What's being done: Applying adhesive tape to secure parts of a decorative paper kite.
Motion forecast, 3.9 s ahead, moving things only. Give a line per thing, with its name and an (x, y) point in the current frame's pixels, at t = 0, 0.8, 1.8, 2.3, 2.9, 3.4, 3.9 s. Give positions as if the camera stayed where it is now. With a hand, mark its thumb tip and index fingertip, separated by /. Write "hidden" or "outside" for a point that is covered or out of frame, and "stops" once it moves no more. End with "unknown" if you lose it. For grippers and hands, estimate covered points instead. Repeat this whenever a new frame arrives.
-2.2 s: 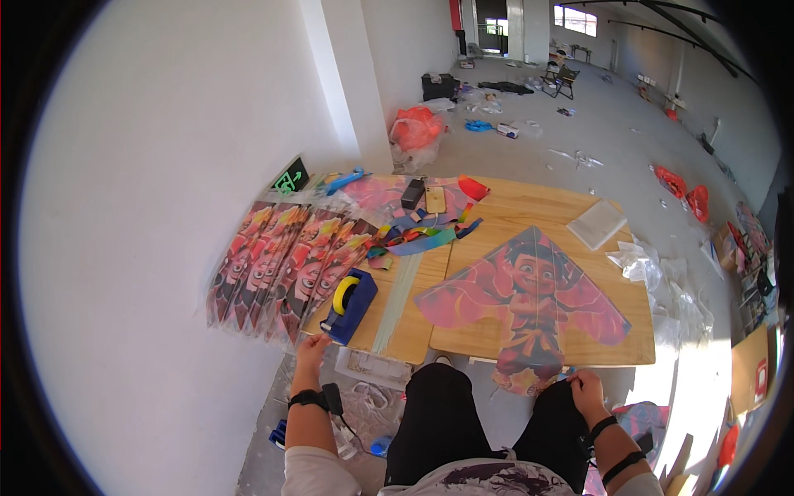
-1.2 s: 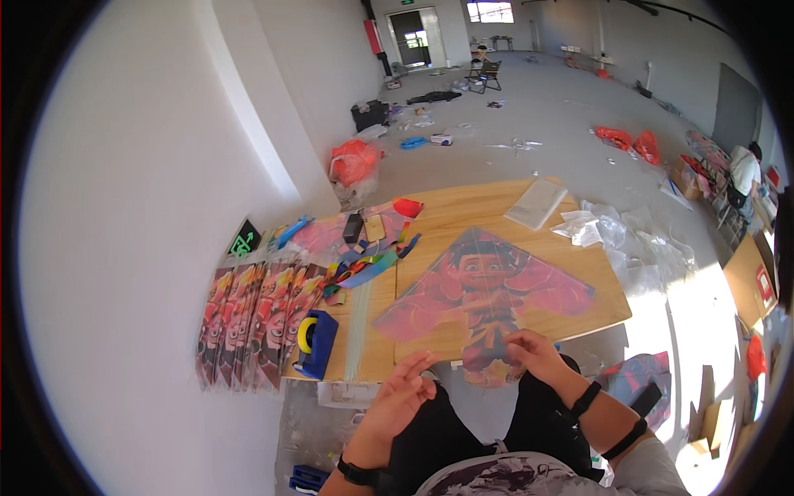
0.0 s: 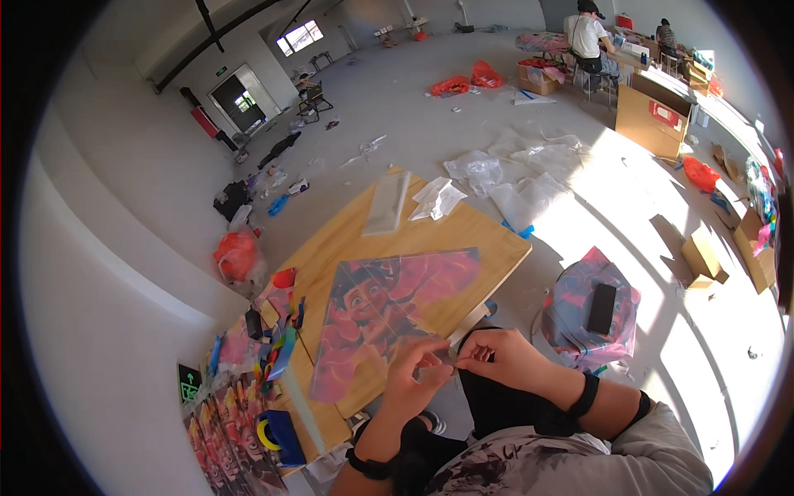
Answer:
piece of clear adhesive tape: (449, 363) (447, 303) (472, 273) (472, 257) stops
left hand: (445, 366)/(444, 342) (437, 300)/(433, 296) (466, 274)/(461, 277) (467, 258)/(457, 249) (466, 262)/(458, 253) (466, 262)/(458, 254) (458, 268)/(460, 256)
right hand: (465, 365)/(466, 358) (459, 315)/(459, 303) (480, 274)/(486, 278) (478, 261)/(485, 264) (477, 261)/(484, 263) (478, 261)/(484, 261) (484, 259)/(489, 254)

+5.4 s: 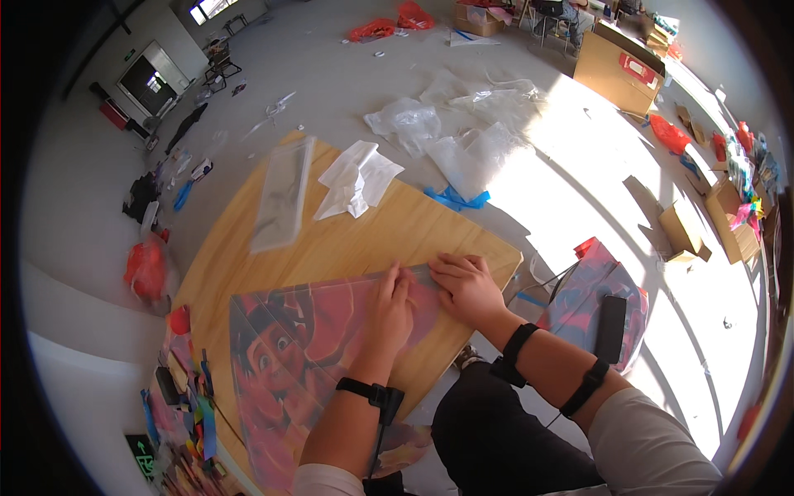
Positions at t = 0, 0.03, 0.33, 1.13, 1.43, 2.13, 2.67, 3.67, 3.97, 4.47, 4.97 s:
left hand: (402, 298)/(408, 273) (400, 298)/(407, 272) (341, 342)/(354, 309) outside (363, 483)/(356, 471) (341, 432)/(320, 422) (360, 380)/(329, 362) (286, 375)/(264, 360) (238, 395)/(230, 388) (208, 382)/(204, 377) (208, 376)/(202, 376)
right hand: (445, 289)/(434, 275) (444, 288)/(434, 275) (438, 286)/(430, 274) (445, 412)/(432, 405) (471, 418)/(460, 412) (483, 400)/(477, 400) (479, 399)/(474, 400) (483, 400)/(480, 403) (487, 399)/(482, 404) (486, 408)/(481, 413) (482, 414)/(475, 418)

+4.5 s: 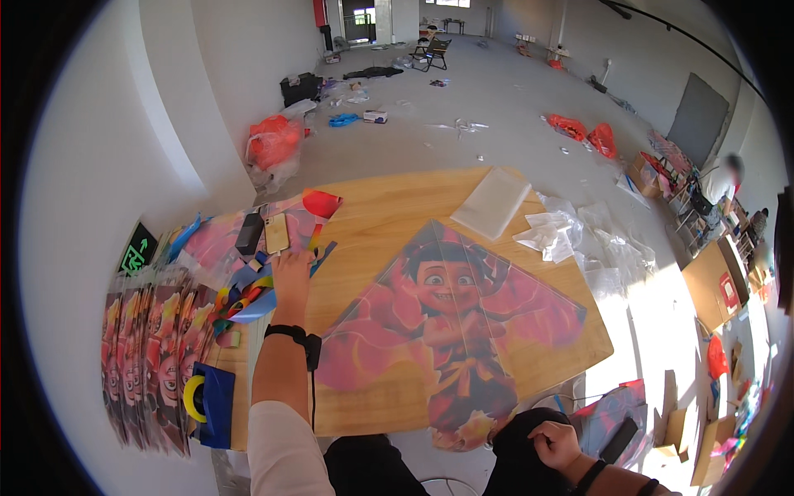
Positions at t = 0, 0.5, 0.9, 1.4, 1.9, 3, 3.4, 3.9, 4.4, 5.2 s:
rainbow ribbon strip: hidden hidden hidden hidden (289, 287) (262, 368) outside outside outside outside
left hand: (308, 266)/(310, 260) (311, 262)/(304, 257) (314, 260)/(306, 255) (315, 260)/(305, 257) (295, 265)/(290, 269) (264, 337)/(254, 288) outside outside outside outside
right hand: (539, 437)/(533, 438) (536, 438)/(530, 439) (535, 439)/(531, 438) (535, 440)/(532, 437) (533, 440)/(529, 437) (523, 436)/(518, 429) outside outside outside outside

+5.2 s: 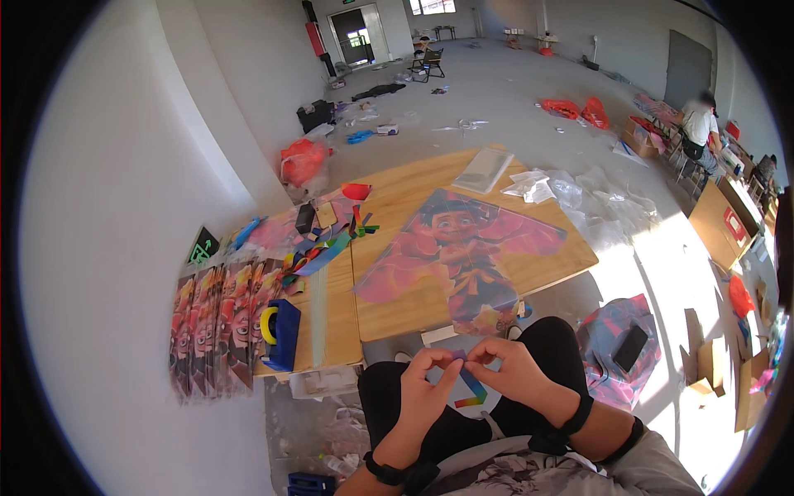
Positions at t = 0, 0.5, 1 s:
rainbow ribbon strip: (474, 387) (479, 382) (490, 384)
left hand: (459, 363)/(452, 360) (408, 361)/(399, 349) (256, 358)/(252, 355)
right hand: (468, 367)/(471, 360) (485, 358)/(489, 353) (513, 366)/(518, 364)

